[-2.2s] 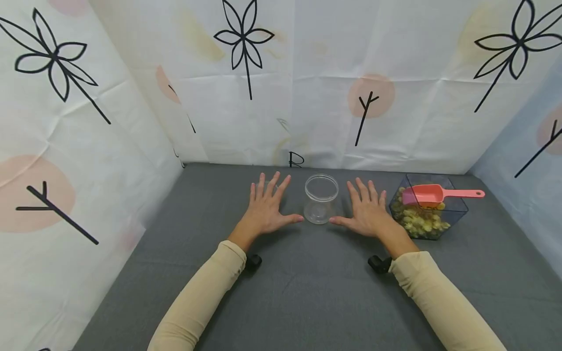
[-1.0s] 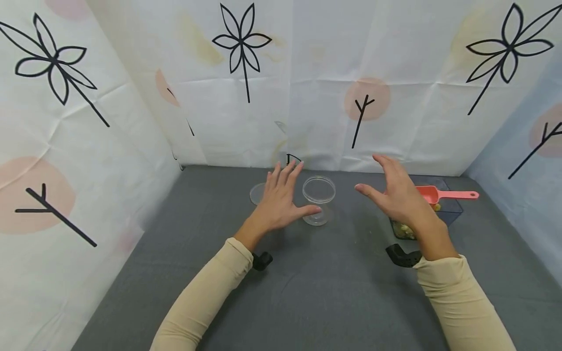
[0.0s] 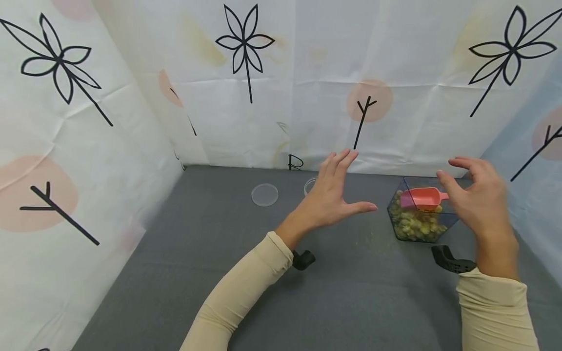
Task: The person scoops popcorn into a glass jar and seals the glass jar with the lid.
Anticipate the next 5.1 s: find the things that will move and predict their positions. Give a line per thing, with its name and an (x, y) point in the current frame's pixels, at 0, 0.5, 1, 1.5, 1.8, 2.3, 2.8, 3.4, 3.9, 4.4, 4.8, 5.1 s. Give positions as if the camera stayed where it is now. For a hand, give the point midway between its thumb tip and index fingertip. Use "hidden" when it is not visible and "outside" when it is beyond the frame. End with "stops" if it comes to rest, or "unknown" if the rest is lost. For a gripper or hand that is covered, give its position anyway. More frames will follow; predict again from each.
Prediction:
pink plastic scoop: (432, 197) (432, 197) (432, 197) (436, 194) (434, 193) (436, 190) (448, 182) (450, 184) (447, 187) (436, 193) stops
left hand: (366, 179) (389, 183) (411, 185) (420, 187) (422, 188) (424, 189) stops
right hand: (448, 167) (480, 177) (482, 186) (478, 190) (473, 184) (475, 178) (489, 169) (471, 172) (464, 173) (454, 178) (466, 179) (472, 181)

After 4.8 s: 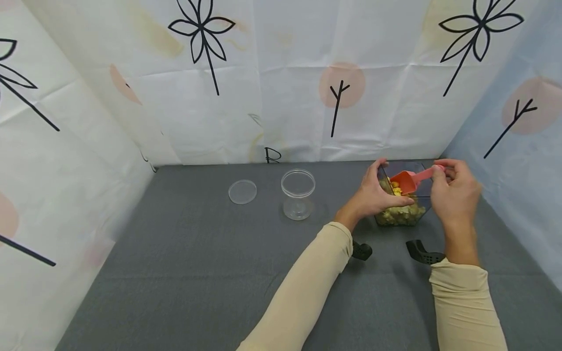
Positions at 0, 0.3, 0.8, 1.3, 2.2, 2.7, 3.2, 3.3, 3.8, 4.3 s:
pink plastic scoop: (411, 180) (413, 181) (408, 184) (407, 185) (407, 186) (409, 185) (414, 184) (412, 185) (418, 183) (424, 181)
right hand: (441, 162) (447, 164) (442, 168) (441, 169) (442, 170) (449, 172) (451, 172) (449, 172) (453, 175) (459, 176)

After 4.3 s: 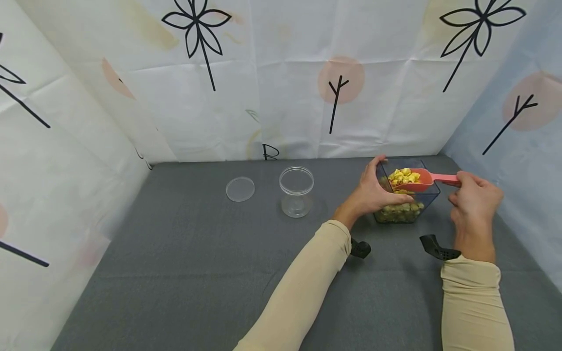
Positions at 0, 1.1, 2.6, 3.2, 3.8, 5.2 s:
pink plastic scoop: (424, 178) (433, 172) (400, 149) (369, 147) (344, 153) (329, 165)
left hand: (399, 175) (398, 174) (363, 148) (325, 147) (306, 158) (305, 174)
right hand: (459, 173) (470, 166) (438, 141) (403, 139) (378, 143) (358, 152)

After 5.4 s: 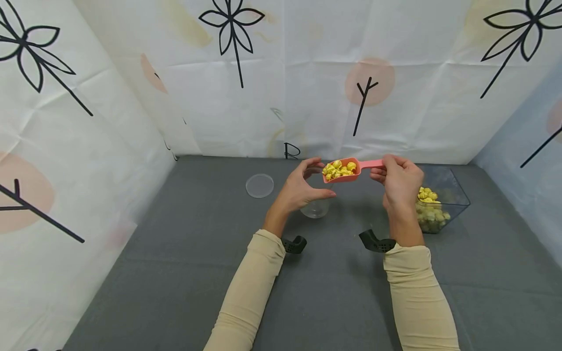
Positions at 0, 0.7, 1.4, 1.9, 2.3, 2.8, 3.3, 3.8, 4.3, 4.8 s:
pink plastic scoop: (352, 168) (349, 168) (348, 167) (347, 167) (349, 166) (364, 159) (385, 153) (405, 152) (434, 155) (454, 164)
left hand: (327, 175) (327, 176) (327, 176) (327, 176) (327, 176) (331, 173) (345, 164) (368, 157) (400, 163) (424, 170)
right hand: (384, 155) (384, 151) (383, 146) (382, 147) (386, 147) (406, 143) (432, 138) (456, 136) (492, 140) (513, 149)

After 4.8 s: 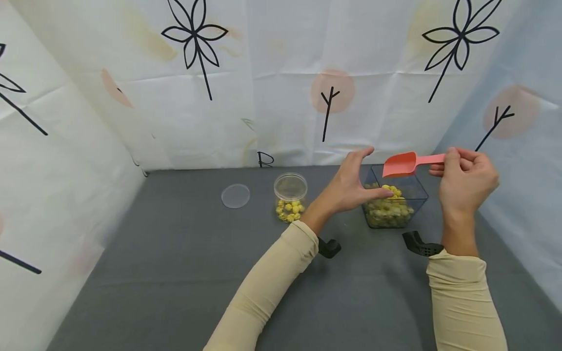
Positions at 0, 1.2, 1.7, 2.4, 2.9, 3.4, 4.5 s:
pink plastic scoop: (408, 163) (408, 177) (407, 178) (403, 183) (402, 183) (401, 186) (399, 187)
left hand: (384, 169) (391, 178) stops
right hand: (454, 146) (426, 158) (420, 163) (411, 168) (410, 169) (416, 168) (418, 170)

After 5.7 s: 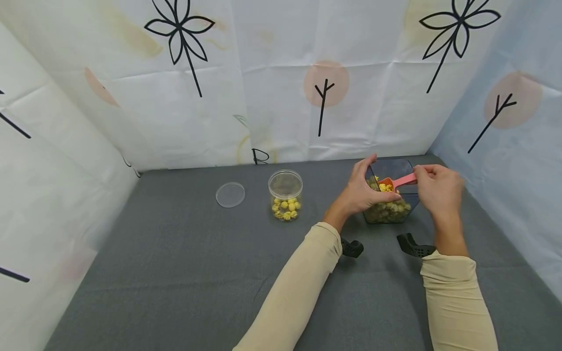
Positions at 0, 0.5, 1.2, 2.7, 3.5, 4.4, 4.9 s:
pink plastic scoop: (393, 183) (396, 182) (400, 181) (406, 181) (415, 176) (418, 173) (417, 164)
left hand: (389, 173) (389, 174) (389, 174) (388, 174) (388, 174) (387, 172) (380, 164)
right hand: (420, 167) (426, 164) (433, 165) (435, 168) (448, 166) (452, 163) (451, 155)

